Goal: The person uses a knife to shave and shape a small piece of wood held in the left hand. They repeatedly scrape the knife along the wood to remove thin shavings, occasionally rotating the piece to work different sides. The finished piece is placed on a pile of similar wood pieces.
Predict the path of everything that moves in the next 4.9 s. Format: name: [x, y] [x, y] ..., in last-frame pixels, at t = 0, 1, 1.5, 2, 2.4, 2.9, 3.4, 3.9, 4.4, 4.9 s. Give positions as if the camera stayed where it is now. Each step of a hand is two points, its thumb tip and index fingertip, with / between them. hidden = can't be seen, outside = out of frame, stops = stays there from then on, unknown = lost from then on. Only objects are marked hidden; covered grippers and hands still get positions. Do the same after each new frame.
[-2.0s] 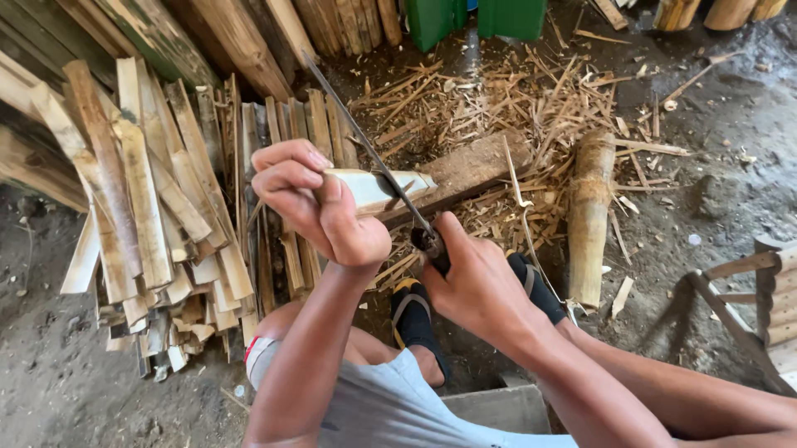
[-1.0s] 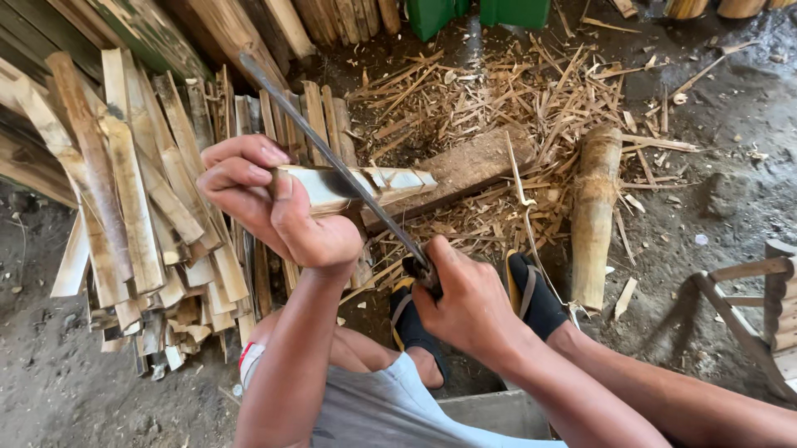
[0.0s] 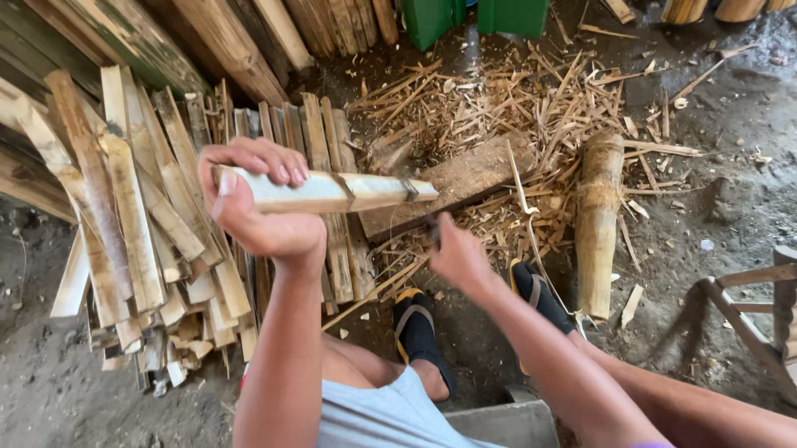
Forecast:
split bamboo slat: [330, 193] [329, 161] [335, 147] [374, 139] [365, 149] [385, 168] [369, 184] [371, 197] [370, 188] [371, 187]
machete with dark handle: [421, 199] [446, 198] [543, 156] [477, 180] [449, 157] [388, 114] [392, 145] [411, 131] [422, 132] [419, 130]
left hand: [236, 179]/[251, 169] [223, 122]/[245, 121] [193, 110]/[259, 94] [318, 72]/[334, 67] [295, 74]/[294, 97] [351, 131]/[347, 156] [306, 139]/[301, 162] [321, 159]/[331, 188] [326, 161]/[332, 184] [331, 156]/[336, 181]
right hand: [427, 245]/[439, 229] [461, 243]/[472, 221] [525, 207]/[541, 194] [486, 226]/[501, 204] [456, 222]/[467, 210] [448, 242]/[464, 221] [426, 242]/[444, 223] [447, 264]/[463, 248] [448, 262]/[465, 248] [440, 258]/[459, 247]

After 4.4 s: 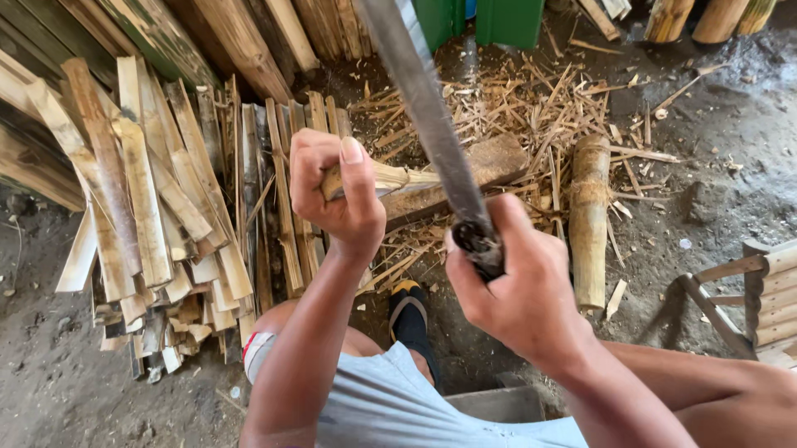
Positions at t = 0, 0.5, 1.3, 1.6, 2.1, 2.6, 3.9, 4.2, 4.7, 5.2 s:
split bamboo slat: [386, 178] [387, 177] [390, 185] [378, 173] [356, 162] [360, 166] [406, 224] [380, 212] [357, 201] [344, 197]
machete with dark handle: [433, 131] [431, 129] [423, 173] [371, 146] [383, 160] [450, 205] [371, 195] [364, 189] [400, 196] [422, 194]
left hand: [350, 151]/[353, 174] [355, 148]/[356, 172] [350, 133]/[353, 162] [345, 144]/[340, 168] [297, 128]/[301, 157] [299, 107]/[304, 134] [365, 211]/[360, 218] [332, 195]/[330, 208] [294, 183]/[302, 202] [265, 164]/[275, 187]
right hand: [453, 244]/[468, 232] [446, 241]/[463, 231] [447, 231]/[457, 208] [433, 246]/[445, 227] [436, 240]/[446, 223] [466, 249]/[477, 229] [448, 296]/[463, 273] [427, 286]/[441, 262] [427, 247]/[437, 240] [443, 249]/[449, 235]

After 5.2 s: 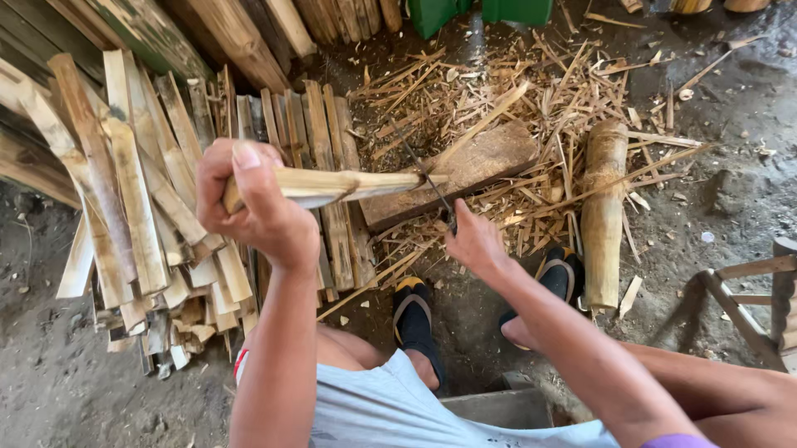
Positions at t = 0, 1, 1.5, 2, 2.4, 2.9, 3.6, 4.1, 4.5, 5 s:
split bamboo slat: [336, 187] [327, 167] [327, 172] [313, 173] [305, 169] [314, 167] [311, 163] [321, 169] [313, 172] [300, 174]
machete with dark handle: [426, 174] [459, 189] [385, 190] [415, 179] [412, 192] [419, 189] [459, 196] [406, 185] [417, 191] [452, 199]
left hand: [247, 154]/[261, 178] [224, 119]/[241, 140] [225, 116]/[245, 145] [201, 118]/[220, 144] [183, 115]/[204, 146] [203, 112]/[222, 137] [198, 107]/[214, 130] [210, 119]/[232, 145] [191, 125]/[217, 148] [173, 123]/[195, 139]
right hand: [449, 231]/[455, 216] [474, 239]/[485, 212] [416, 251]/[412, 196] [429, 239]/[427, 191] [432, 248]/[428, 203] [441, 245]/[434, 201] [473, 239]/[468, 204] [437, 244]/[428, 196] [440, 241]/[433, 199] [463, 238]/[464, 206]

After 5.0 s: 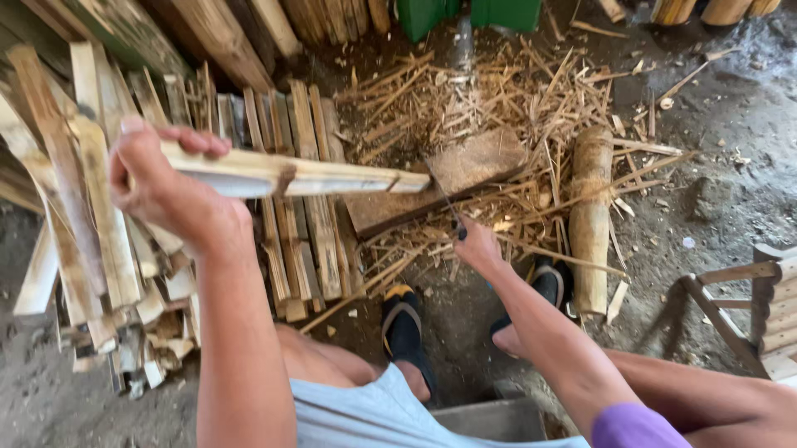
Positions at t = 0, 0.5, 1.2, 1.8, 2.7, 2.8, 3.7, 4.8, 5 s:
split bamboo slat: [286, 175] [310, 164] [299, 166] [365, 140] [358, 169] [355, 181] [330, 182] [309, 171] [306, 168]
machete with dark handle: [445, 199] [447, 191] [434, 199] [436, 156] [400, 123] [386, 161] [388, 179] [328, 167] [387, 177]
left hand: [142, 118]/[168, 136] [190, 100]/[205, 133] [161, 91]/[186, 124] [331, 96]/[311, 90] [319, 172]/[300, 161] [310, 173]/[294, 159] [271, 162]/[267, 160] [234, 161]/[231, 160] [221, 147]/[226, 150]
right hand: [455, 239]/[456, 207] [458, 249]/[459, 213] [451, 251]/[453, 217] [462, 234]/[469, 222] [441, 272]/[457, 249] [425, 258]/[442, 245] [418, 260]/[431, 242] [407, 271]/[418, 254] [414, 254]/[426, 236]

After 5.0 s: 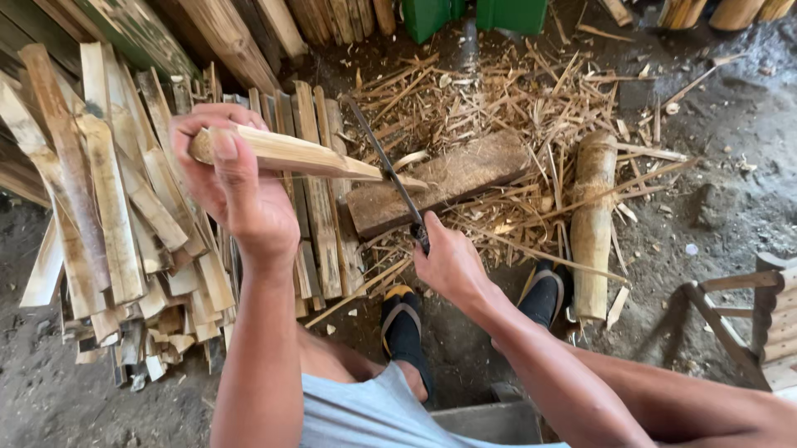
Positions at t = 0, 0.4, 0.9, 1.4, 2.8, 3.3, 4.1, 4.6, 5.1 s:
split bamboo slat: [311, 158] [310, 135] [298, 130] [306, 124] [355, 161] [355, 158] [351, 149] [342, 145] [340, 132]
machete with dark handle: [390, 172] [400, 165] [386, 163] [387, 158] [398, 163] [382, 136] [403, 160] [356, 141] [404, 154]
left hand: [229, 135]/[234, 139] [217, 102]/[217, 99] [198, 94]/[195, 90] [223, 90]/[218, 84] [319, 153]/[305, 143] [318, 163]/[299, 149] [305, 123]/[291, 115] [288, 134]/[274, 121] [276, 97]/[266, 95]
right hand: [415, 248]/[427, 231] [425, 233]/[433, 222] [422, 237]/[431, 219] [433, 237]/[444, 219] [445, 267]/[457, 259] [417, 250]/[439, 234] [436, 247]/[445, 239] [419, 255]/[429, 230] [430, 228]/[437, 216]

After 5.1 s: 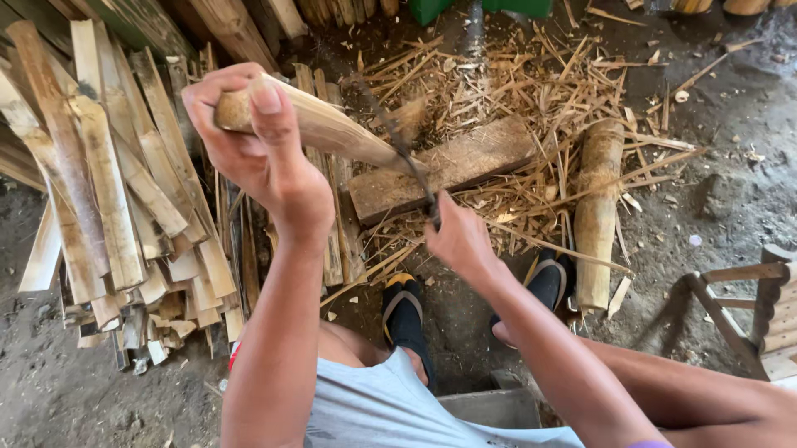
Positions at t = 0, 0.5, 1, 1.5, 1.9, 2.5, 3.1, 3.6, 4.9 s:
split bamboo slat: [334, 132] [309, 122] [308, 121] [329, 118] [329, 114] [309, 112] [309, 114] [355, 130] [327, 157]
machete with dark handle: [401, 149] [429, 174] [437, 176] [406, 153] [407, 170] [410, 165] [413, 176] [451, 198] [383, 178]
left hand: [265, 97]/[255, 93] [213, 87]/[215, 86] [203, 81]/[200, 75] [289, 72]/[256, 64] [288, 75]/[252, 59] [243, 53]/[206, 36] [252, 62]/[222, 44] [185, 126]/[250, 72] [245, 103]/[242, 95]
right hand: [429, 225]/[435, 213] [444, 227]/[451, 216] [451, 224]/[457, 214] [418, 226]/[430, 214] [431, 232]/[439, 220] [430, 232]/[437, 223] [436, 234]/[449, 211] [463, 253]/[469, 246] [424, 249]/[427, 233]

